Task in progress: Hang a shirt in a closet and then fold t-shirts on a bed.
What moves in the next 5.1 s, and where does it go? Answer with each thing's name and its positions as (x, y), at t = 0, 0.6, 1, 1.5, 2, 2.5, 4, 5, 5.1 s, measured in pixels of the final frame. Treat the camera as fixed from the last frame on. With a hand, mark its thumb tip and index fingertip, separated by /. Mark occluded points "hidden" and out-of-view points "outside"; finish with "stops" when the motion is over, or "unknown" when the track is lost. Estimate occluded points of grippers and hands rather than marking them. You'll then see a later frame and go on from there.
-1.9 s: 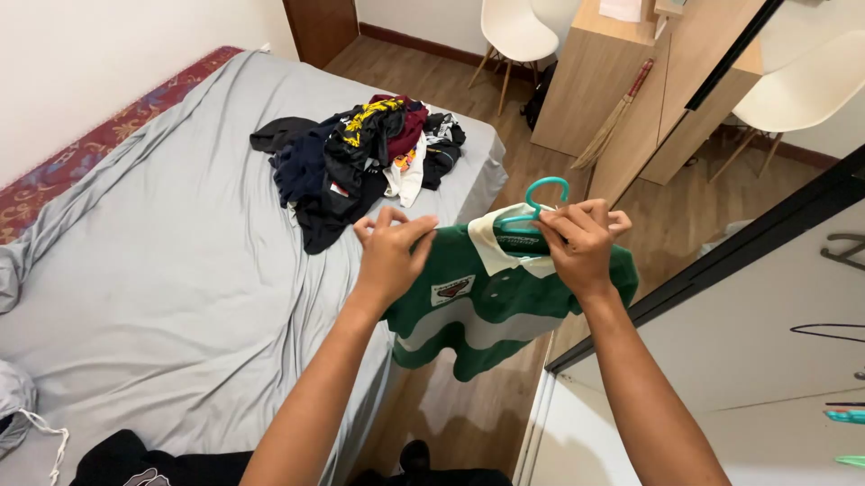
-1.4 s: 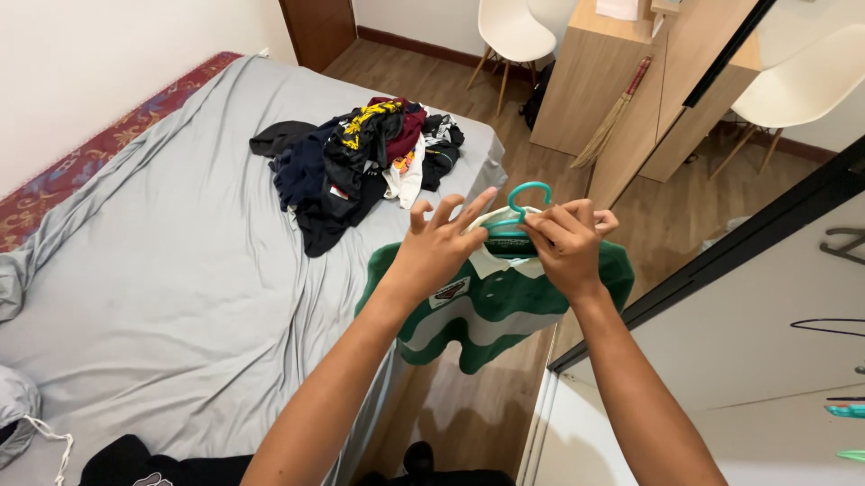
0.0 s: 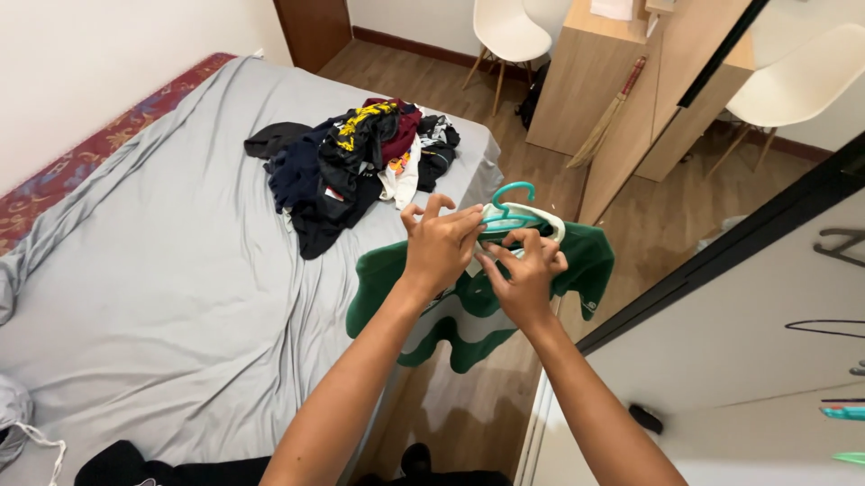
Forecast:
green polo shirt on teal hanger: (476, 297) (468, 282) (477, 288) (508, 262) (534, 240) (542, 224) (460, 244) (474, 232) (473, 227)
left hand: (479, 227)/(483, 218) (470, 216)/(471, 204) (490, 225)/(494, 218) (482, 213)/(484, 203) (531, 199)/(535, 176) (539, 171)/(540, 162) (488, 203)/(491, 196) (449, 168)/(452, 158) (449, 162)/(454, 152)
right hand: (480, 259)/(486, 249) (487, 249)/(495, 237) (518, 218)/(521, 211) (549, 199)/(552, 192) (573, 190)/(576, 187) (589, 179)/(593, 173) (510, 212)/(514, 206) (541, 198)/(544, 195) (548, 198)/(551, 195)

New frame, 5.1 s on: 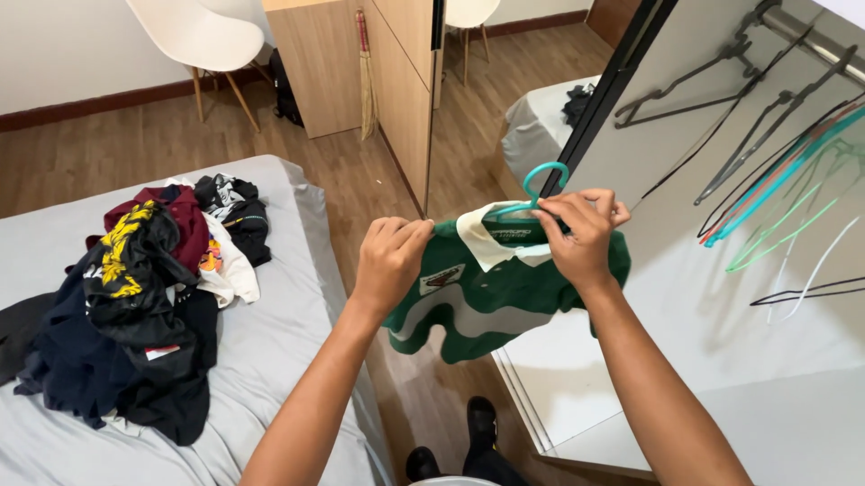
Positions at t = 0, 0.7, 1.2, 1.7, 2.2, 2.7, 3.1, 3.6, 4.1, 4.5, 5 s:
green polo shirt on teal hanger: (495, 283) (476, 274) (492, 273) (519, 261) (535, 228) (555, 209) (571, 205) (595, 192) (632, 173) (647, 180) (655, 168)
left hand: (426, 236)/(430, 224) (442, 225)/(446, 214) (474, 231)/(474, 223) (506, 217)/(508, 207) (519, 197)/(528, 180) (538, 163)/(549, 151) (552, 149)/(559, 142) (595, 124)/(603, 116) (633, 106)/(642, 95) (652, 118)/(664, 105) (655, 149)/(665, 120)
right hand: (535, 211)/(540, 208) (515, 217)/(514, 204) (533, 210)/(533, 193) (558, 186)/(558, 173) (580, 159)/(579, 147) (605, 137)/(603, 123) (613, 123)/(612, 110) (658, 103)/(657, 86) (702, 76)/(698, 53) (717, 90)/(715, 70) (680, 128)/(691, 103)

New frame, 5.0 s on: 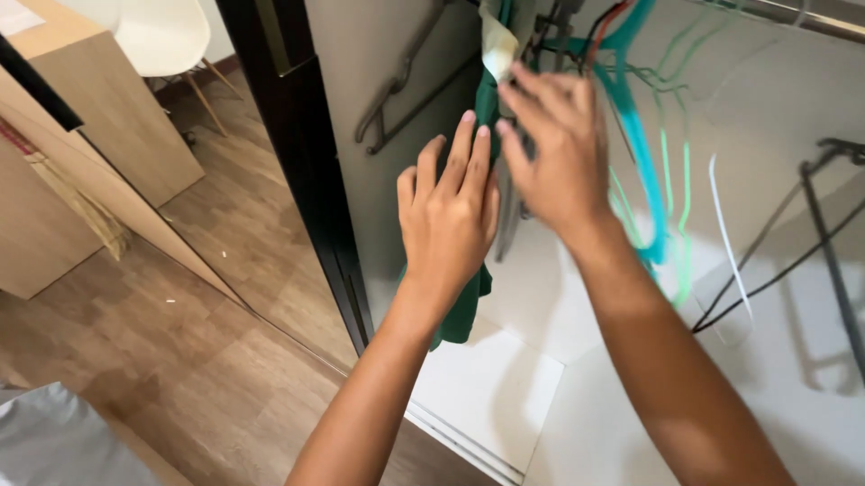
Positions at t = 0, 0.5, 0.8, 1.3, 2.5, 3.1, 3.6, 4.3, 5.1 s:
green polo shirt on teal hanger: (484, 175) (427, 205) stops
left hand: (487, 175)/(481, 127) (483, 311)/(473, 259) (482, 415)/(468, 358) outside (535, 445)/(593, 377) (729, 431)/(823, 372) outside outside unknown
right hand: (504, 129)/(504, 87) (510, 288)/(508, 242) (547, 380)/(556, 328) outside/(684, 430) (636, 473)/(722, 413) (831, 483)/outside outside outside unknown

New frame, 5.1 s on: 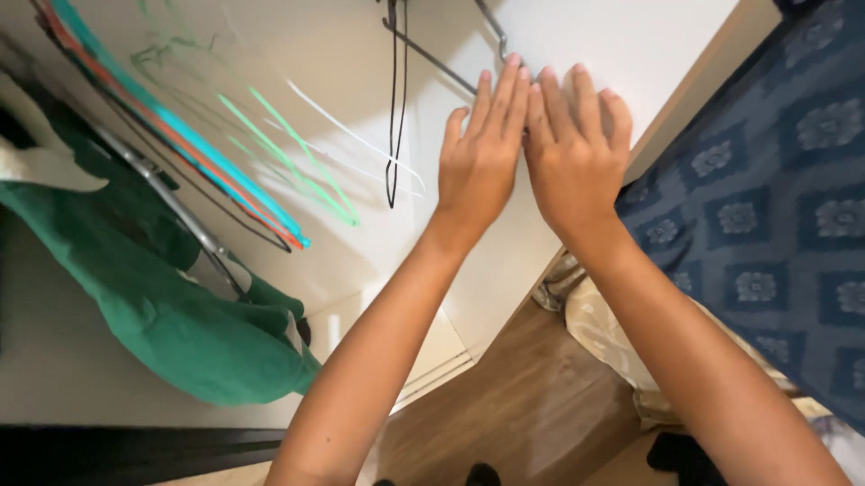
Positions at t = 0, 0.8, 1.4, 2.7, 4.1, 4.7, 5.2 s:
dark gray plastic hanger: (470, 54) (274, 117) (274, 117) (274, 117) (275, 105) (87, 142) (87, 142)
black wire hanger: (397, 108) (397, 108) (397, 108) (220, 71) (201, 106) hidden hidden
left hand: (502, 126)/(519, 70) (389, 188)/(399, 109) (267, 258)/(219, 190) (237, 199)/(233, 155) (340, 137)/(347, 73) (72, 244)/(8, 149) (28, 203)/outside
right hand: (538, 122)/(540, 92) (426, 174)/(412, 101) (320, 243)/(300, 156) (271, 166)/(236, 126) (386, 135)/(365, 102) (207, 272)/(133, 178) (135, 254)/(46, 180)

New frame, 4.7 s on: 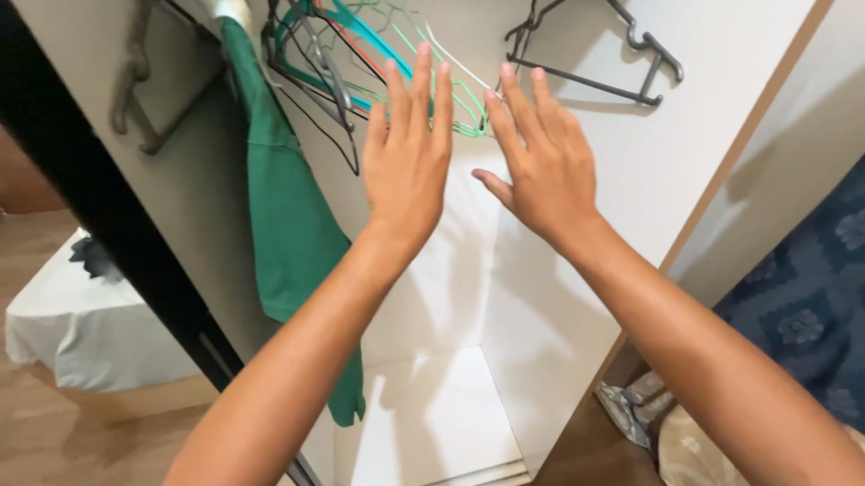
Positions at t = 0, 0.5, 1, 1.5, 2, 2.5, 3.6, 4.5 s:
bunch of colorful hangers: (368, 54) (368, 54) (373, 54) (392, 49) (448, 27) (470, 19) (502, 40) outside
left hand: (421, 131)/(437, 61) (400, 103)/(415, 43) (417, 109)/(429, 59) (446, 102)/(457, 53) (512, 82)/(531, 24) (534, 81)/(558, 23) (542, 109)/(575, 36) (674, 60)/outside
right hand: (479, 177)/(489, 94) (446, 150)/(445, 84) (447, 137)/(441, 87) (471, 124)/(468, 80) (536, 100)/(542, 51) (554, 100)/(560, 42) (567, 128)/(573, 44) (741, 34)/outside

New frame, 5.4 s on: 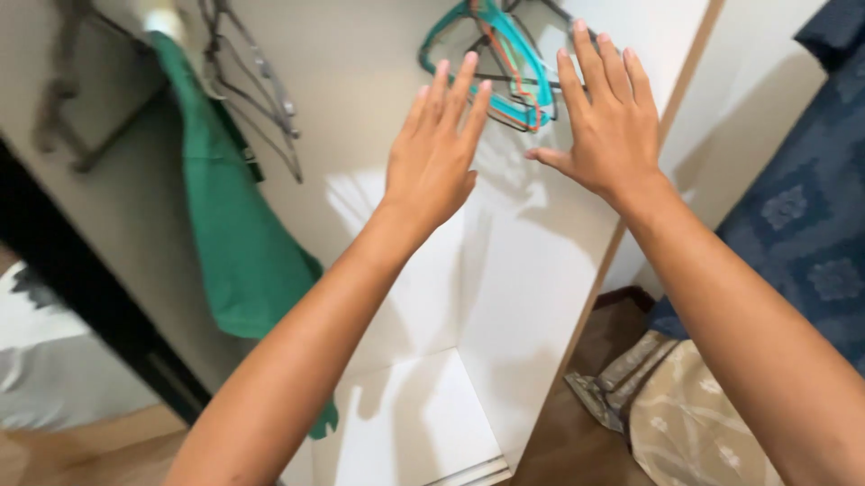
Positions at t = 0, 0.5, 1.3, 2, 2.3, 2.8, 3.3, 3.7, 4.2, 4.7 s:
dark gray plastic hanger: (254, 74) (254, 74) (240, 90) (253, 90) (257, 85) (304, 71) (452, 66) (475, 67) (492, 33) (414, 14)
bunch of colorful hangers: (500, 68) (500, 68) (500, 68) (500, 68) (500, 68) (500, 68) (482, 41) (497, 54) (509, 24) (444, 13)
left hand: (466, 170)/(485, 82) (303, 203)/(280, 87) (279, 135)/(247, 35) (265, 120)/(261, 46) (282, 113)/(271, 34) (386, 182)/(337, 32) (460, 149)/(468, 46) (501, 115)/(526, 37) (530, 83)/outside (422, 154)/(427, 64)
right hand: (533, 158)/(564, 52) (350, 213)/(329, 93) (291, 158)/(277, 75) (317, 152)/(292, 67) (312, 140)/(290, 67) (379, 134)/(367, 64) (483, 123)/(490, 63) (530, 128)/(546, 60) (560, 96)/(586, 32) (443, 129)/(445, 40)

